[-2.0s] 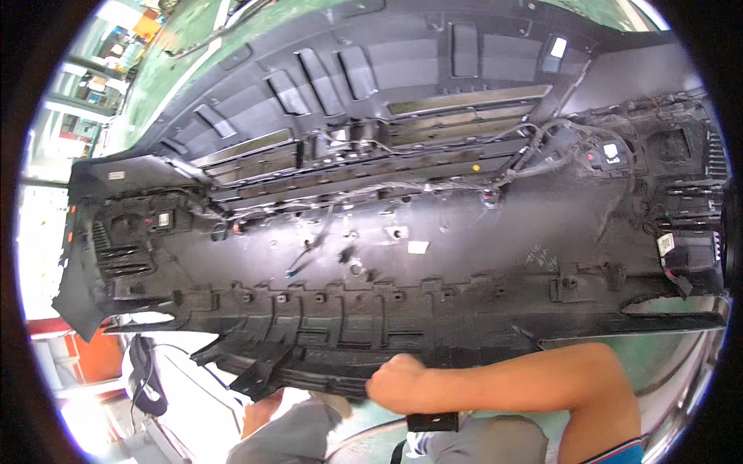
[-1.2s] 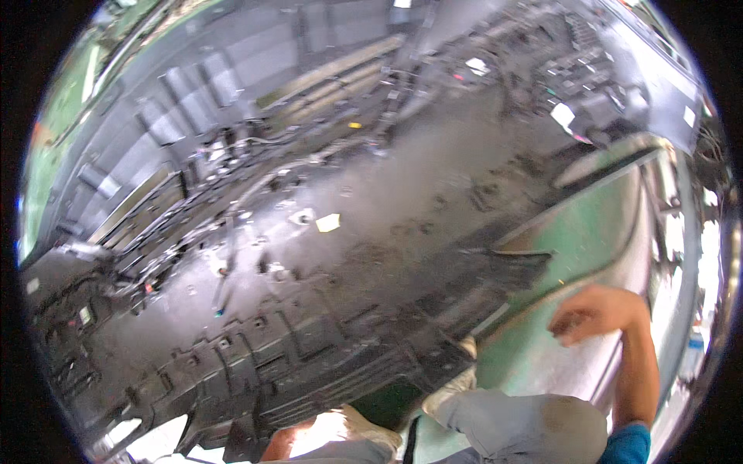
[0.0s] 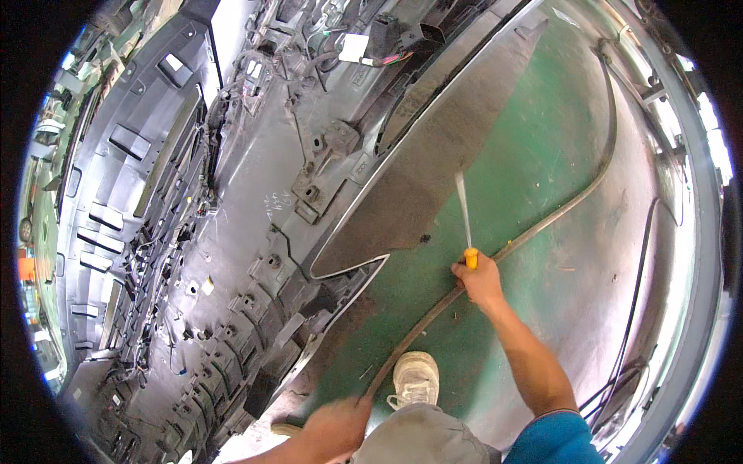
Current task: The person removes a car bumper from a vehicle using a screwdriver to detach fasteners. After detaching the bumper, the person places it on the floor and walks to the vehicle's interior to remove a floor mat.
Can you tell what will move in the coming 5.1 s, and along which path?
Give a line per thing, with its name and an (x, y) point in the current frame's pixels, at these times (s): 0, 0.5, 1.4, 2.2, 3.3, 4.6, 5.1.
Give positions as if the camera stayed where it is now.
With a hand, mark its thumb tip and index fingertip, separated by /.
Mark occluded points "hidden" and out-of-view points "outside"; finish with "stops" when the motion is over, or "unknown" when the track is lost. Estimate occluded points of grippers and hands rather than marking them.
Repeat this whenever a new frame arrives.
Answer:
yellow and green screwdriver: (468, 235) (419, 209) (456, 262) (305, 448) (161, 384) (127, 406) (142, 386)
small black screw: hidden hidden hidden hidden hidden (151, 447) (151, 431)
left hand: (361, 422)/(364, 406) (385, 279)/(370, 255) (365, 319)/(367, 313) (265, 419)/(339, 445) outside (144, 448)/(150, 447) (146, 433)/(148, 429)
right hand: (451, 270)/(462, 259) (419, 238)/(427, 227) (430, 311)/(434, 302) outside (183, 428)/(155, 374) (103, 403)/(86, 363) (119, 380)/(109, 335)

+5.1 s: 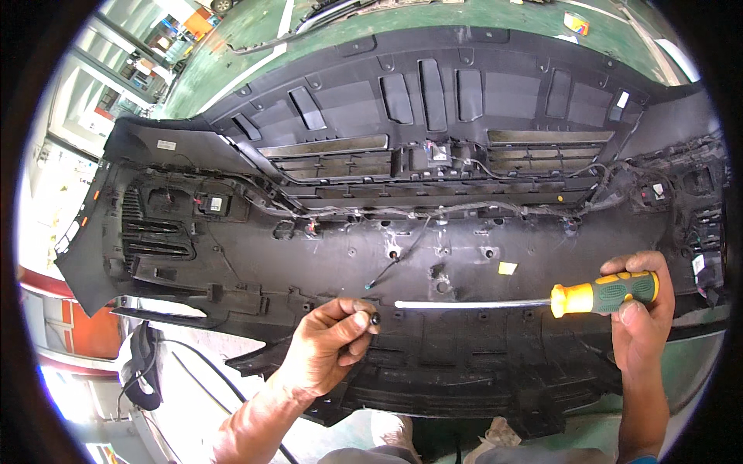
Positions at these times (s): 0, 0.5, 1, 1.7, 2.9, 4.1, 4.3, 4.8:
yellow and green screwdriver: (536, 303) (525, 320) (551, 275) (598, 223) (573, 224) (553, 230) (554, 236) (548, 237)
small black screw: (375, 319) (387, 323) (414, 282) (532, 245) (553, 223) (527, 240) (525, 246) (515, 244)
left hand: (358, 313)/(365, 311) (370, 319)/(377, 314) (405, 282)/(408, 278) (526, 245)/(528, 243) (511, 272)/(513, 255) (502, 288)/(518, 257) stops
right hand: (624, 308)/(630, 260) (610, 324)/(619, 278) (640, 267)/(636, 219) (625, 230)/(632, 201) (579, 239)/(585, 203) (563, 233)/(564, 210) (574, 240)/(572, 215) (556, 247)/(561, 226)

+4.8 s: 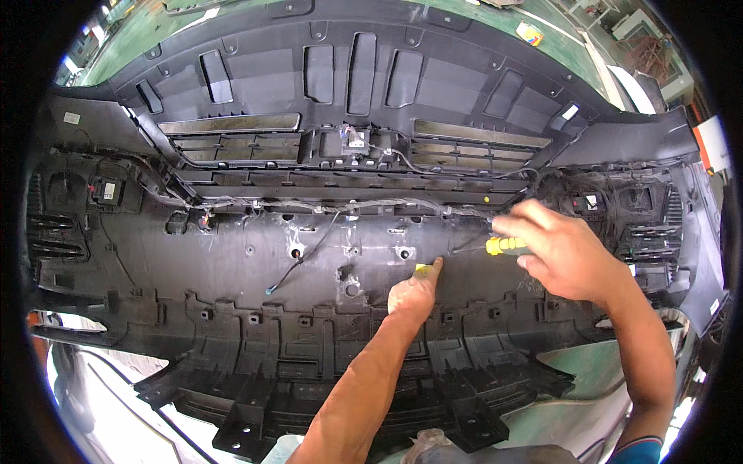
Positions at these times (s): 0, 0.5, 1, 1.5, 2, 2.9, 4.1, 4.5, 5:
yellow and green screwdriver: (493, 246) (491, 245) (495, 249) (489, 250) (489, 253) (491, 255) (486, 258) (492, 261) (512, 262)
left hand: (420, 291)/(436, 257) (421, 289)/(437, 258) (422, 287)/(438, 255) (419, 287)/(434, 258) (420, 290)/(435, 257) (423, 286)/(438, 258) (419, 287)/(433, 255) (422, 284)/(437, 257) (425, 293)/(425, 287)
right hand: (503, 259)/(511, 235) (522, 249)/(523, 233) (506, 264)/(518, 248) (510, 258)/(518, 239) (504, 270)/(506, 245) (515, 279)/(507, 254) (507, 283)/(503, 255) (505, 284)/(508, 263) (523, 282)/(534, 266)

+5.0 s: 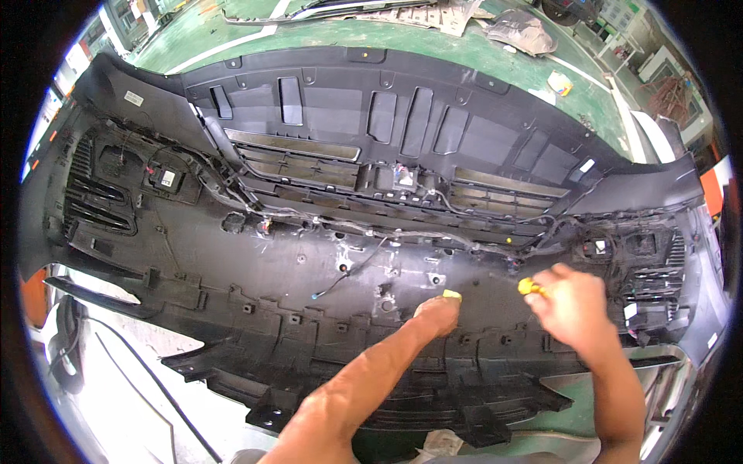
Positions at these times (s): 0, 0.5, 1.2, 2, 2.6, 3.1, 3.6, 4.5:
yellow and green screwdriver: (525, 285) (500, 295) (469, 281) (410, 248) (429, 279) (401, 343) (392, 382) (387, 360)
left hand: (450, 314)/(450, 309) (358, 332)/(360, 339) (331, 293)/(337, 255) (342, 288)/(339, 265) (317, 287)/(319, 288) (244, 372)/(247, 363) (240, 368)/(245, 358) (251, 356)/(253, 347)
right hand: (532, 301)/(541, 290) (524, 308)/(527, 291) (488, 301)/(490, 279) (430, 271)/(426, 256) (452, 298)/(453, 276) (469, 358)/(465, 327) (472, 402)/(465, 365) (469, 381)/(462, 331)

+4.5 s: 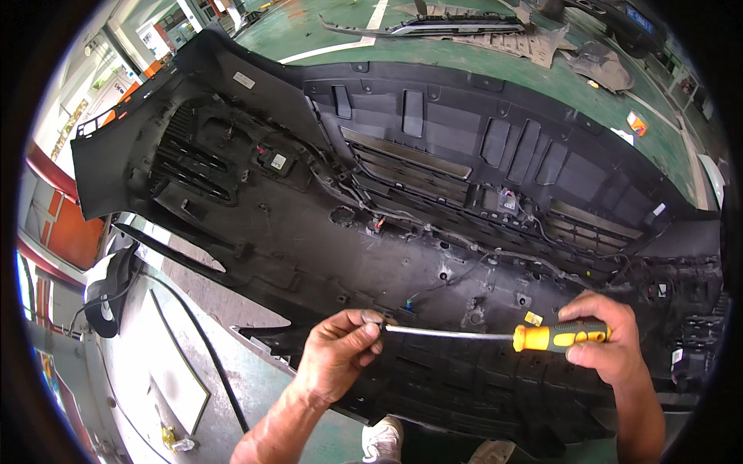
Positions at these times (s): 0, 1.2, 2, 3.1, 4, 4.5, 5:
yellow and green screwdriver: (506, 338) (429, 231) (402, 232) (391, 234) (402, 245) (402, 243) (398, 240)
small black screw: (383, 327) (404, 260) (400, 246) (385, 259) (383, 259) (381, 261) (385, 254)
left hand: (373, 327)/(376, 319) (402, 261)/(403, 259) (386, 288)/(401, 260) (390, 292)/(399, 267) stops
right hand: (569, 357)/(567, 318) (435, 230)/(442, 215) (399, 216)/(408, 205) (385, 234)/(395, 222) (413, 238)/(421, 229) (403, 233)/(423, 222) (397, 239)/(405, 225)

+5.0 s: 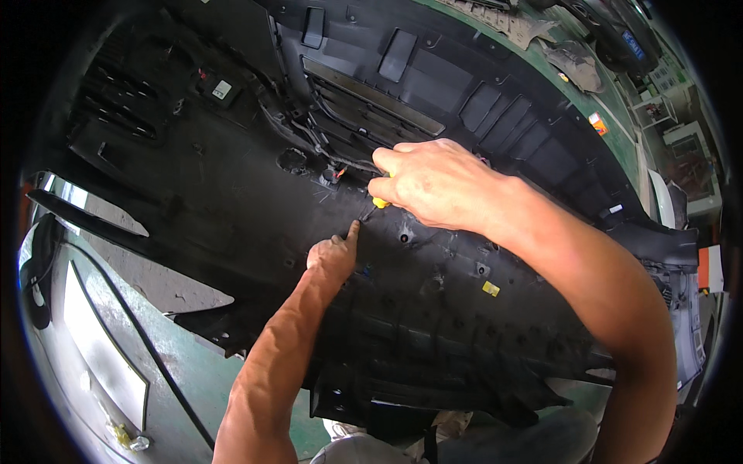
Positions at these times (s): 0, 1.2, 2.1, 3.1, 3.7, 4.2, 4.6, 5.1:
yellow and green screwdriver: (381, 202) (378, 213) (383, 221) (377, 221) (377, 218) (371, 224) (492, 220) (480, 267)
small black screw: (363, 218) (358, 229) (356, 233) (360, 223) (360, 227) (356, 231) (357, 224) (359, 215)
left hand: (344, 254)/(353, 225) (340, 261)/(350, 230) (339, 263)/(348, 233) (341, 256)/(350, 226) (340, 259)/(349, 227) (339, 258)/(348, 227) (344, 239)/(354, 203) (378, 244)/(403, 217)
right hand: (382, 201)/(390, 183) (384, 204)/(399, 200) (389, 214)/(408, 207) (394, 223)/(406, 209) (389, 217)/(397, 219) (399, 228)/(408, 220) (512, 278)/(499, 244) (497, 295)/(493, 263)

